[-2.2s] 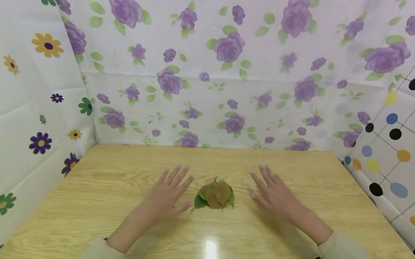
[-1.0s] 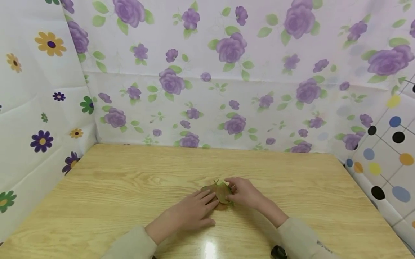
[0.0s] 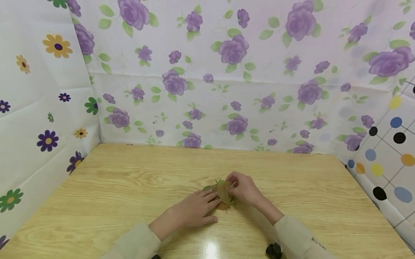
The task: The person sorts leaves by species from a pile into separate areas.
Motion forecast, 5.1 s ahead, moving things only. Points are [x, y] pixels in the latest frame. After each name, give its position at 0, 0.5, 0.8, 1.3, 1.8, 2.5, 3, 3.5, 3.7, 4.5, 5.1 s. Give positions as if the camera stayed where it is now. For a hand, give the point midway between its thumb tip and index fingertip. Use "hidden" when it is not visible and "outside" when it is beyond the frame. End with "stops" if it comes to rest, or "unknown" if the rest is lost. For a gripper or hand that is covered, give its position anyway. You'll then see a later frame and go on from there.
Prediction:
yellow-brown oval leaf: [224, 191] [226, 188] [234, 180] [260, 174] [287, 175] [291, 179] stops
orange oval leaf: [222, 205] [222, 205] [222, 205] [222, 205] [222, 205] [222, 205] [222, 201] [221, 199] [220, 198] [216, 198] [229, 193]
left hand: [217, 207] [217, 206] [217, 207] [217, 206] [217, 207] [218, 203] [214, 199] [213, 194] [213, 193] [213, 189] [223, 183]
right hand: [226, 185] [228, 178] [234, 172] [260, 166] [287, 168] [289, 173] stops

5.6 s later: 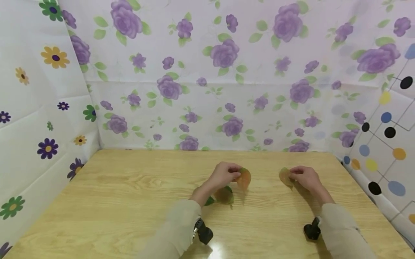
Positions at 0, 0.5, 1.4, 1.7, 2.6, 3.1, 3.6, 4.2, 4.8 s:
orange oval leaf: [243, 179] [257, 174] [274, 177] stops
left hand: [238, 171] [250, 167] [266, 170] [265, 171] [266, 171] [263, 169] [226, 162] [205, 188] [199, 198]

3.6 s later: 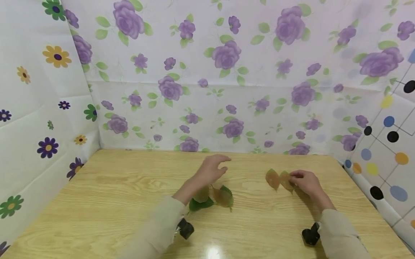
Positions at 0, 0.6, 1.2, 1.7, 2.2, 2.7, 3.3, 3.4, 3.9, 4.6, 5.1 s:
reddish-orange pointed leaf: [222, 197] [222, 197] [222, 197] [222, 197] [222, 197] [222, 197] [219, 197] [218, 197] [218, 197] [227, 185] [243, 177]
left hand: [227, 163] [205, 190] [199, 199] [198, 204] stops
right hand: [285, 176] [286, 176] [286, 176] [287, 169] [261, 163] [223, 187] [219, 195] [218, 195] [219, 192] [228, 178] [243, 170]

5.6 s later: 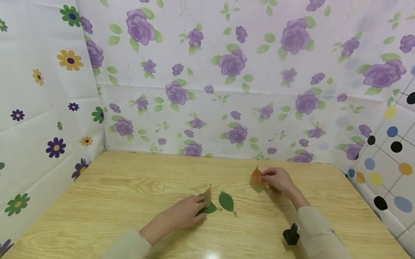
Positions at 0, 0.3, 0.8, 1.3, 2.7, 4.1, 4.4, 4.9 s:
tan teardrop leaf: [206, 196] [206, 196] [206, 196] [207, 199] [200, 200] [231, 176] [240, 181] [244, 182]

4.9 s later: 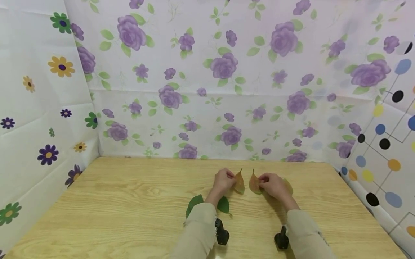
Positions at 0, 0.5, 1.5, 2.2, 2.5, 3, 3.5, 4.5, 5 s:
left hand: [232, 178] [233, 176] [236, 175] [236, 175] [234, 175] [220, 180] [205, 185] [198, 203] [197, 205]
right hand: [255, 180] [255, 180] [256, 180] [257, 175] [252, 172] [234, 178] [215, 198] [212, 207] [213, 206]

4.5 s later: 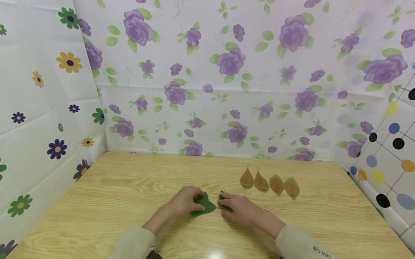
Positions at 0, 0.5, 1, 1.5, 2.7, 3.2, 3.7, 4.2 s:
small green leaf: [207, 206] [206, 206] [202, 200] [198, 190] [159, 178] [159, 182] stops
left hand: [203, 200] [202, 202] [198, 194] [192, 184] [155, 174] [154, 180] [153, 181] [163, 177]

